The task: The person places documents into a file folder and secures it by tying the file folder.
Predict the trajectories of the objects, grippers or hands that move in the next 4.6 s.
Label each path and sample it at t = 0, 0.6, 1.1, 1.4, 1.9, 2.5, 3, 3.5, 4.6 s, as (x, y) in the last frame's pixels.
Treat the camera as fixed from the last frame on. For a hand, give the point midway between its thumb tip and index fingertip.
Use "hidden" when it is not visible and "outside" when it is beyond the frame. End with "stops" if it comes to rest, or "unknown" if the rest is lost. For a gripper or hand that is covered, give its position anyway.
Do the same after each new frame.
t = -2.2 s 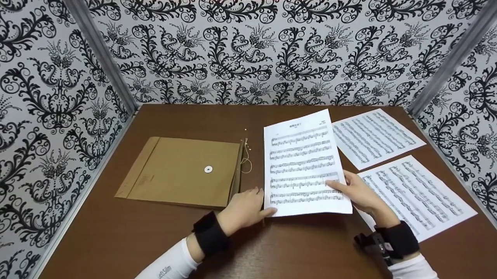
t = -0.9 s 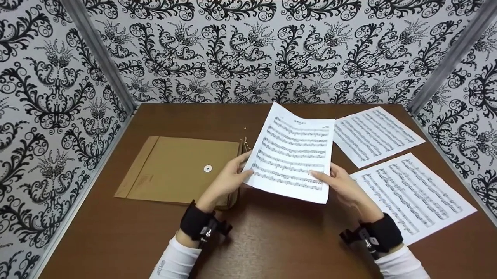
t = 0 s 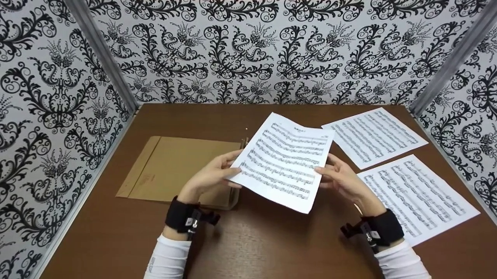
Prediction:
titled sheet music page: (284, 161) (280, 171) (276, 178) (275, 177) (283, 169) (292, 155) (290, 152) (282, 154) (287, 173)
left hand: (245, 162) (235, 165) (230, 167) (230, 168) (234, 163) (238, 158) (252, 166) (244, 159) (246, 167)
right hand: (316, 162) (321, 158) (323, 161) (324, 159) (331, 156) (342, 151) (341, 150) (331, 156) (327, 163)

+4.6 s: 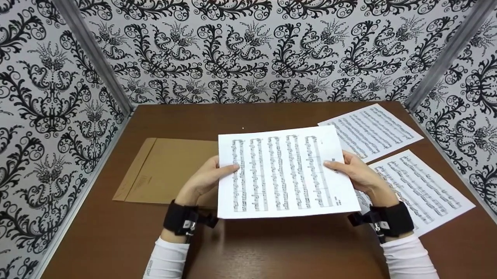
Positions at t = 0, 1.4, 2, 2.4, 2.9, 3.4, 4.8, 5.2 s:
left hand: (244, 167) (226, 171) (226, 169) (229, 170) (231, 175) stops
right hand: (324, 161) (311, 167) (310, 168) (311, 163) stops

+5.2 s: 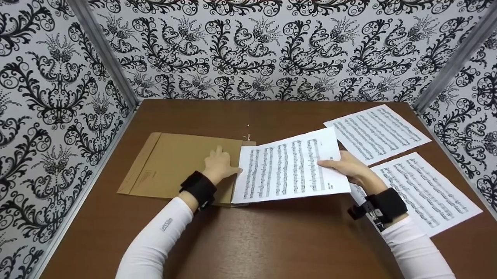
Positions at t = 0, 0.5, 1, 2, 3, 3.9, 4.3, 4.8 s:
titled sheet music page: (290, 168) (290, 167) (288, 167) (288, 163) (285, 169) (282, 169) (279, 167) (270, 165)
left hand: (236, 171) (235, 171) (234, 167) (231, 161) stops
right hand: (319, 162) (319, 162) (319, 162) (320, 162) (315, 163) (313, 164) (312, 163) (305, 161)

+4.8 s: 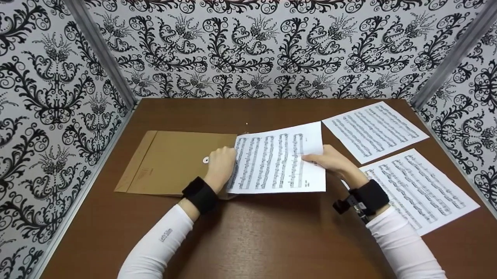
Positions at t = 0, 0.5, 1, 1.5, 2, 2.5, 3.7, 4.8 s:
titled sheet music page: (269, 163) (260, 163) (251, 163) (248, 164) (249, 164) stops
brown string-tie file folder: (180, 164) (181, 163) (181, 164) (184, 164) (186, 165) (188, 165) stops
right hand: (304, 159) (295, 160) (284, 160) (275, 161) (268, 162) (263, 160) (255, 157) (257, 155)

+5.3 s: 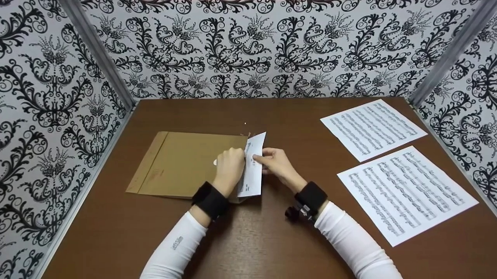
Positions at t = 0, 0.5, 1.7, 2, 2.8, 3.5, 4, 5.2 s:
titled sheet music page: (250, 167) (251, 167) (247, 170) (245, 172) (241, 172) (237, 179) (237, 181) hidden
right hand: (255, 159) (256, 163) (247, 166) (245, 166) (239, 165) (236, 166) (237, 169) (240, 171)

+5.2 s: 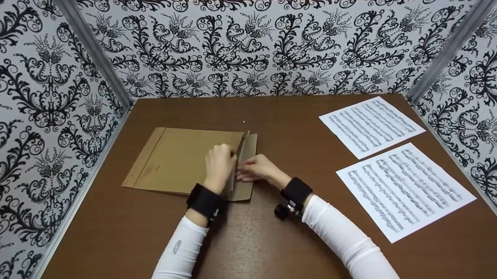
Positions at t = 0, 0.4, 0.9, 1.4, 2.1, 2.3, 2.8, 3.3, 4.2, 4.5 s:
left hand: (235, 159) (239, 156) (239, 159) (233, 164) (233, 171) (238, 170) (268, 177) (290, 202) (300, 221) (299, 220)
right hand: (239, 170) (251, 166) (259, 159) (262, 157) (281, 156) (297, 155) (338, 160) (388, 161) (417, 169) (417, 171)

